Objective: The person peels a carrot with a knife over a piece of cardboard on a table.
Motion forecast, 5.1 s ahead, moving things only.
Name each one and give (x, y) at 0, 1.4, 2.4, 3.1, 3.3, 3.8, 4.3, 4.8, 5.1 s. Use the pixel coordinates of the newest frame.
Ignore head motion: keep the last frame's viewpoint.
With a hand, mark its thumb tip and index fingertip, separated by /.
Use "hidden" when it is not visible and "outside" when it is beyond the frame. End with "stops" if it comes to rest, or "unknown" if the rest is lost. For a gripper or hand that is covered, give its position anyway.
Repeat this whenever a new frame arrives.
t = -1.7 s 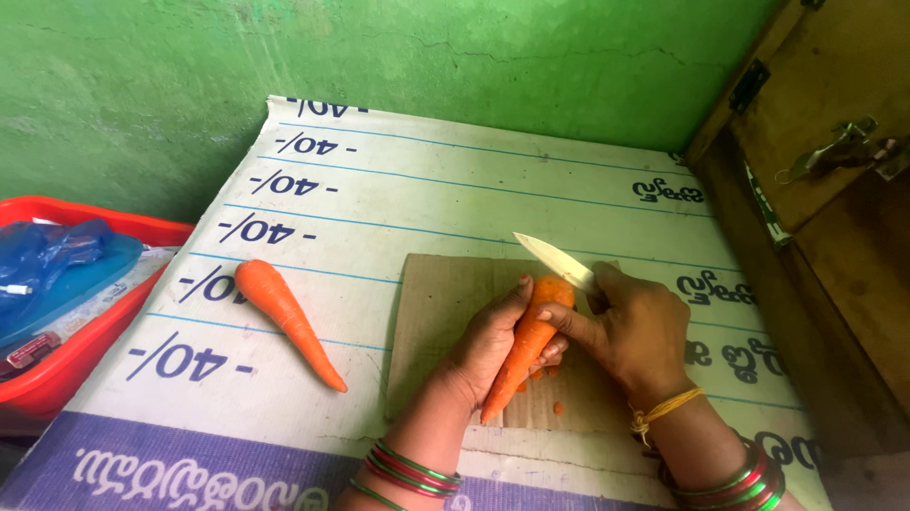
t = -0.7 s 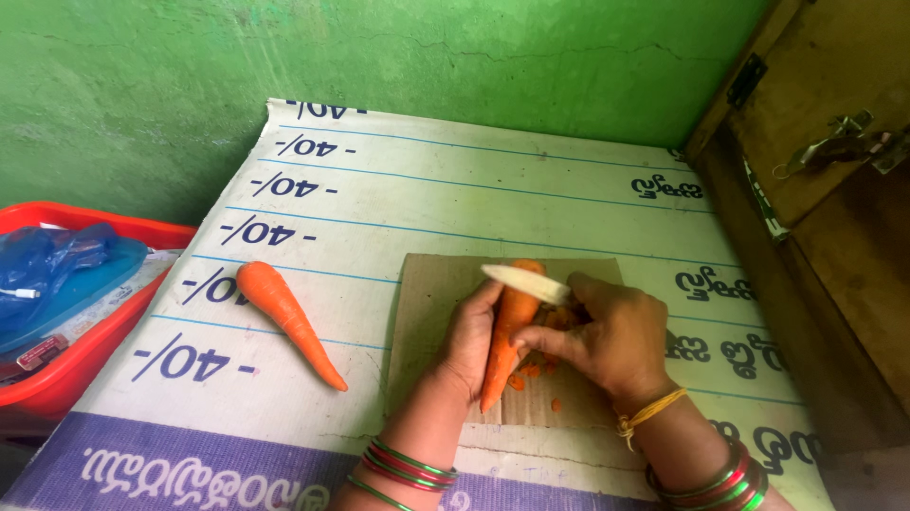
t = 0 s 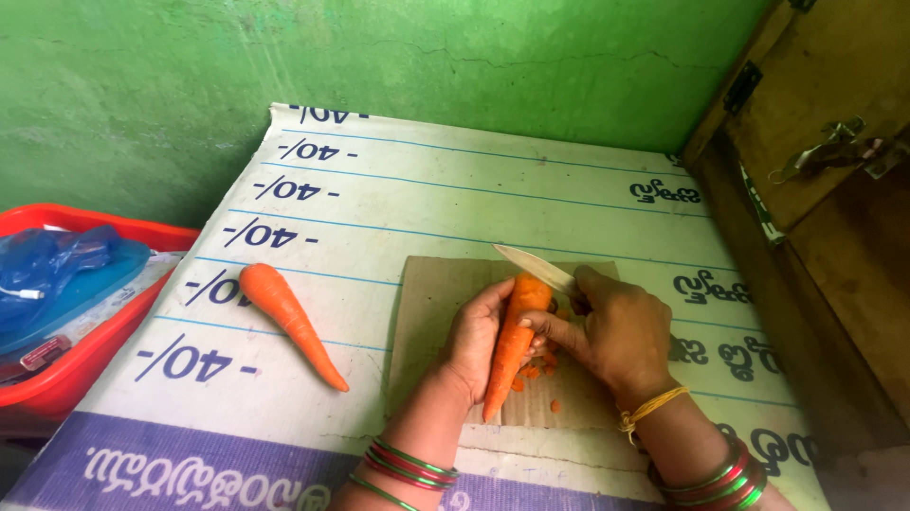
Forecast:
orange carrot: (516, 338) (512, 342) (513, 348) (501, 326) (489, 319) (520, 331) (532, 342) (523, 341) (521, 339)
small kitchen knife: (563, 282) (548, 309) (543, 292) (529, 323) (554, 291) (581, 276) (584, 285) (580, 293) (577, 280)
left hand: (506, 278)/(539, 300) (504, 276)/(531, 296) (509, 281)/(543, 305) (478, 266)/(519, 281) (465, 254)/(512, 268) (514, 276)/(547, 298) (530, 282)/(560, 321) (523, 284)/(548, 332) (519, 281)/(540, 323)
right hand: (521, 321)/(580, 313) (515, 330)/(555, 325) (554, 284)/(560, 310) (521, 339)/(544, 331) (537, 309)/(578, 314) (539, 315)/(592, 303) (551, 319)/(610, 326) (543, 332)/(598, 321) (535, 329)/(603, 316)

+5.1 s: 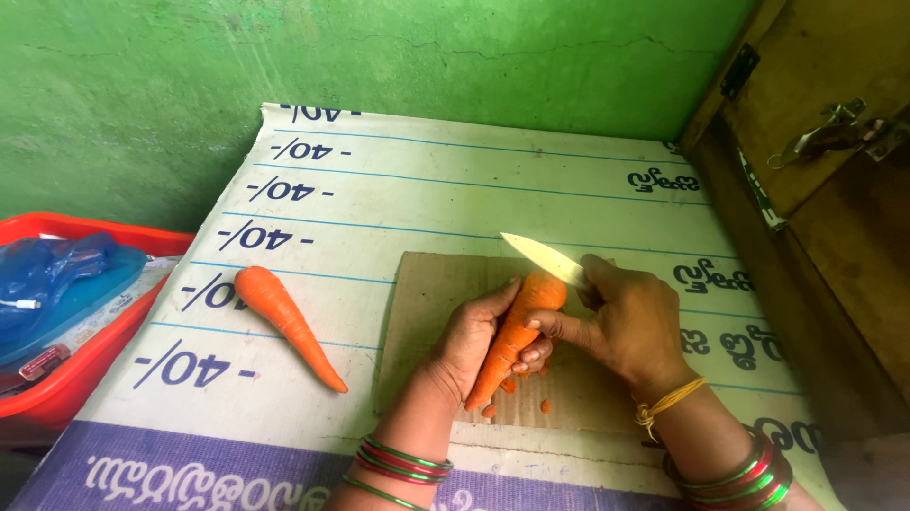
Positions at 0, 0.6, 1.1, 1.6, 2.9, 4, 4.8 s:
small kitchen knife: (572, 273) (565, 293) (561, 273) (555, 289) (551, 282) (560, 270) (540, 306)
left hand: (513, 275)/(535, 317) (517, 284)/(531, 319) (512, 276)/(542, 311) (516, 288)/(529, 315) (505, 276)/(537, 302) (509, 274)/(542, 288) (504, 269)/(530, 286)
right hand: (530, 323)/(599, 309) (532, 317)/(578, 310) (518, 318)/(583, 306) (522, 311)/(569, 308) (512, 321)/(579, 315) (517, 323)/(582, 303) (517, 330)/(550, 313)

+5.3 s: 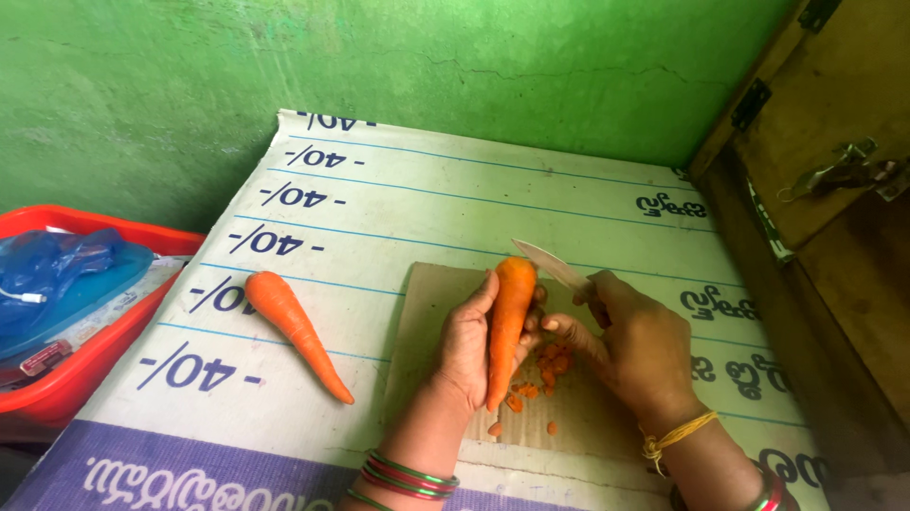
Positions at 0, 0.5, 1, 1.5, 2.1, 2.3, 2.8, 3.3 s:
orange carrot: (508, 326) (525, 347) (519, 336) (524, 339) (522, 345) (523, 337) (491, 317) (483, 305)
small kitchen knife: (576, 280) (580, 287) (566, 291) (565, 291) (553, 306) (542, 330) (612, 296) (622, 299)
left hand: (489, 272)/(529, 274) (520, 284)/(554, 341) (509, 275)/(545, 285) (510, 280)/(547, 289) (510, 290)/(536, 294) (506, 271)/(541, 288) (470, 254)/(503, 270) (464, 260)/(487, 255)
right hand: (544, 323)/(588, 304) (545, 318)/(600, 325) (563, 296)/(587, 313) (527, 339)/(583, 320) (526, 332)/(560, 335) (522, 348)/(553, 345) (581, 308)/(621, 289) (604, 312)/(636, 293)

